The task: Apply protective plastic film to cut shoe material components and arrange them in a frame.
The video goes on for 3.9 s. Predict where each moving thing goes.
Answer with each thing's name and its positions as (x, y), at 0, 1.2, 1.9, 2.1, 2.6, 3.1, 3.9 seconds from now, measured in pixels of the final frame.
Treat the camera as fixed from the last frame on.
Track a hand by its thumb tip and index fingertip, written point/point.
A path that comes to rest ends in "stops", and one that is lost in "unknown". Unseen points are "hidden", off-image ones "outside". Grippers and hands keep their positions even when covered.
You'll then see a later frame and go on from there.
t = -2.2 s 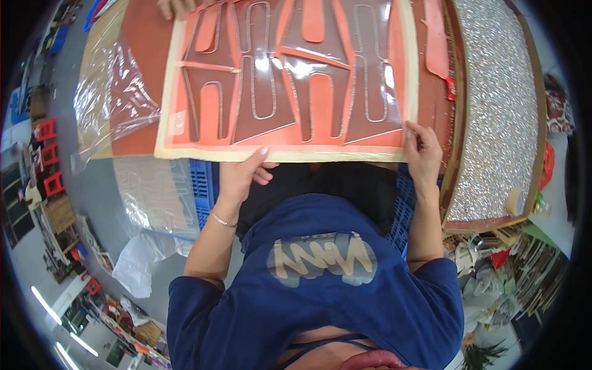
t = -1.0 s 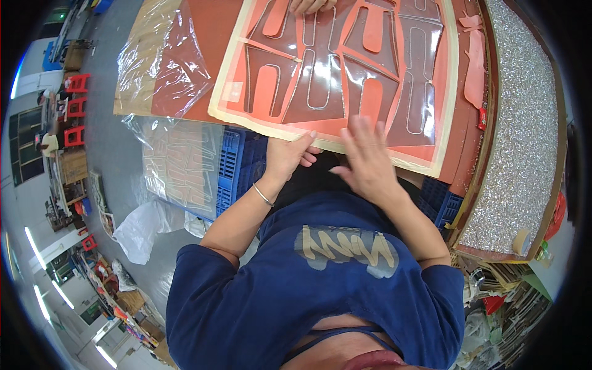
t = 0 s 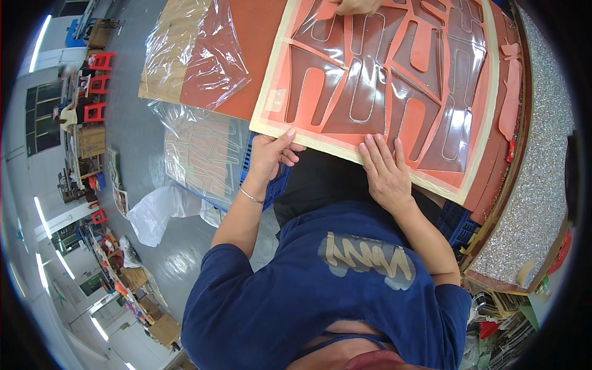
salmon-pink template sheet with cream taped border: (388, 57) (383, 57) (383, 48) (389, 52) (398, 46) (385, 41) (385, 41)
left hand: (289, 130)/(295, 135) (287, 126)/(284, 137) (321, 135)/(301, 110) (325, 133)/(294, 107) (321, 137)/(306, 109) (345, 144)/(320, 112) (371, 134)/(341, 91)
right hand: (372, 169)/(364, 143) (376, 162)/(368, 139) (375, 158)/(367, 135) (373, 167)/(366, 141) (466, 160)/(479, 147) (411, 66)/(413, 61) (396, 66)/(397, 63)

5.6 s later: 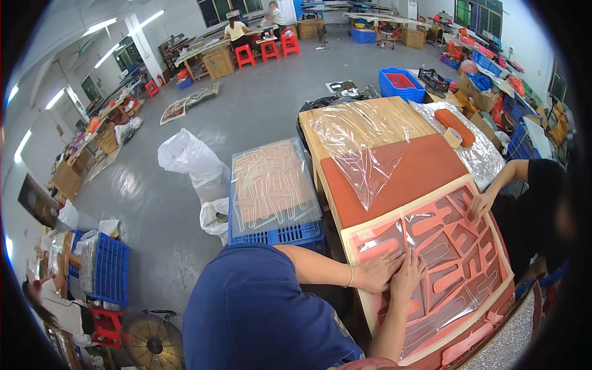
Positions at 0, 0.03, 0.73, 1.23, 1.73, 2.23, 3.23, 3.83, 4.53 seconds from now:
left hand: (394, 284)/(407, 256) (394, 284)/(408, 256) (390, 275)/(405, 250) (400, 209)/(391, 207) (404, 204)/(394, 205) (394, 208)/(382, 209) (400, 229)/(408, 216) stops
right hand: (404, 261)/(411, 250) (403, 261)/(411, 249) (402, 261)/(412, 249) (401, 267)/(408, 250) (404, 263)/(407, 250) (402, 263)/(406, 252) (403, 269)/(407, 254) (407, 263)/(408, 255) (404, 266)/(406, 262)

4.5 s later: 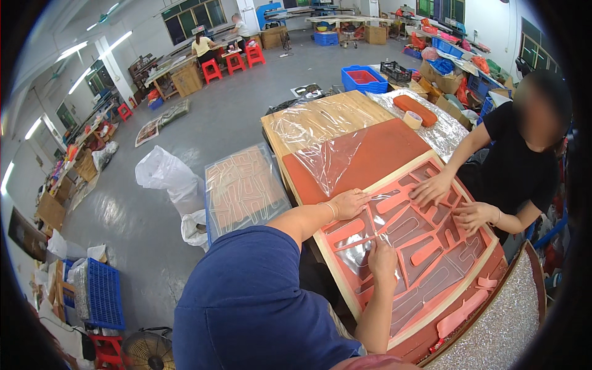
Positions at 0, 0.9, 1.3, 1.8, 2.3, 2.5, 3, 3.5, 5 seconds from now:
left hand: (364, 209)/(370, 198) (360, 206)/(369, 197) (360, 205)/(369, 197) (361, 206)/(370, 197) (363, 206)/(371, 197) (361, 204)/(366, 200) (358, 202)/(368, 195) (357, 202)/(368, 195) (372, 196)/(374, 192)
right hand: (374, 244)/(376, 241) (376, 245)/(378, 239) (376, 244)/(377, 240) (380, 243)/(380, 245) (384, 257)/(384, 256) (392, 283)/(403, 271) (405, 321)/(425, 316) (382, 275)/(410, 262) (440, 306)/(441, 304)

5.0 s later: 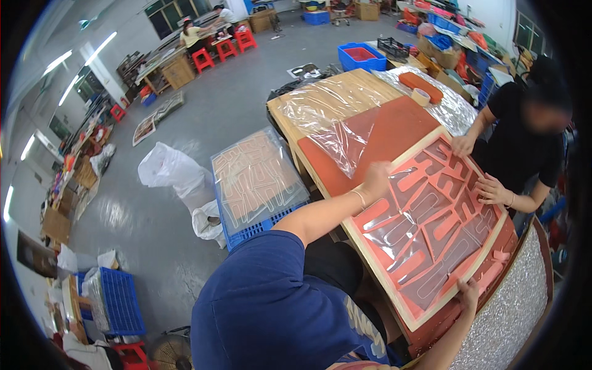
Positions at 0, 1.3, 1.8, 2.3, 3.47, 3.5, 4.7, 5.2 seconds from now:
left hand: (391, 173)/(392, 169) (427, 311)/(444, 290) (427, 311)/(441, 301) (431, 305)/(442, 286) (417, 308)/(431, 299) (416, 309)/(430, 300) (370, 164)/(371, 164) (367, 182)/(364, 159)
right hand: (460, 279)/(461, 278) (470, 277)/(468, 276) (468, 276)/(467, 277) (469, 274)/(470, 269) (465, 256)/(481, 247) (464, 255)/(479, 246) (476, 293)/(475, 290) (462, 330)/(464, 329)

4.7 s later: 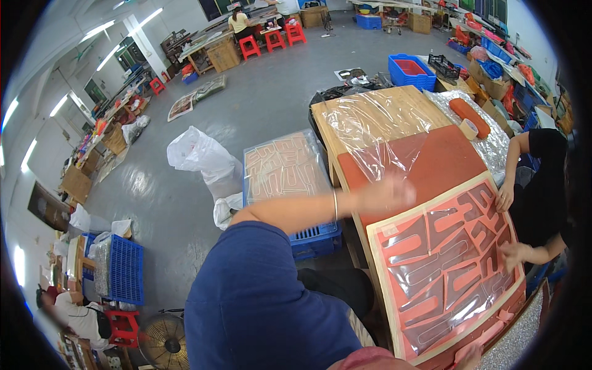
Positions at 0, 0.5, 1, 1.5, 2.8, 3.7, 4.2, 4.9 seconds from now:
left hand: (407, 203)/(407, 202) (399, 220)/(400, 193) (442, 158)/(441, 158) (396, 278)/(405, 251) (402, 281)/(413, 254) (399, 262)/(399, 232) (395, 256)/(396, 230) (387, 248)/(392, 223)
right hand: (472, 345)/(472, 341) outside outside outside outside outside outside outside

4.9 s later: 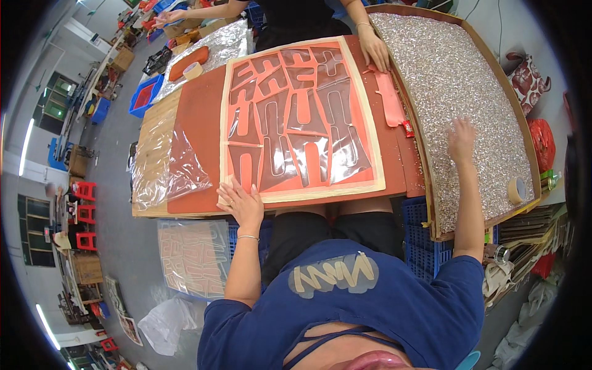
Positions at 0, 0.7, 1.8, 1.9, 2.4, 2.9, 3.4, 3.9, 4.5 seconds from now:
long pink insert strip with rounded ends: (390, 100) (333, 128) (345, 128) stops
left hand: (253, 188)/(231, 179) (319, 175)/(322, 164) (353, 158)/(353, 170) (351, 159)/(352, 172) (349, 158)/(352, 172) (349, 159)/(351, 171) (347, 158)/(349, 171) (345, 158)/(351, 169) (379, 215)/(366, 207)
right hand: (448, 129)/(454, 118) (361, 166)/(355, 158) (340, 93)/(341, 93) (340, 93)/(340, 94) (338, 94)/(340, 94) (337, 94)/(339, 93) (338, 94)/(338, 93) (335, 94)/(334, 91) (336, 132)/(334, 110)

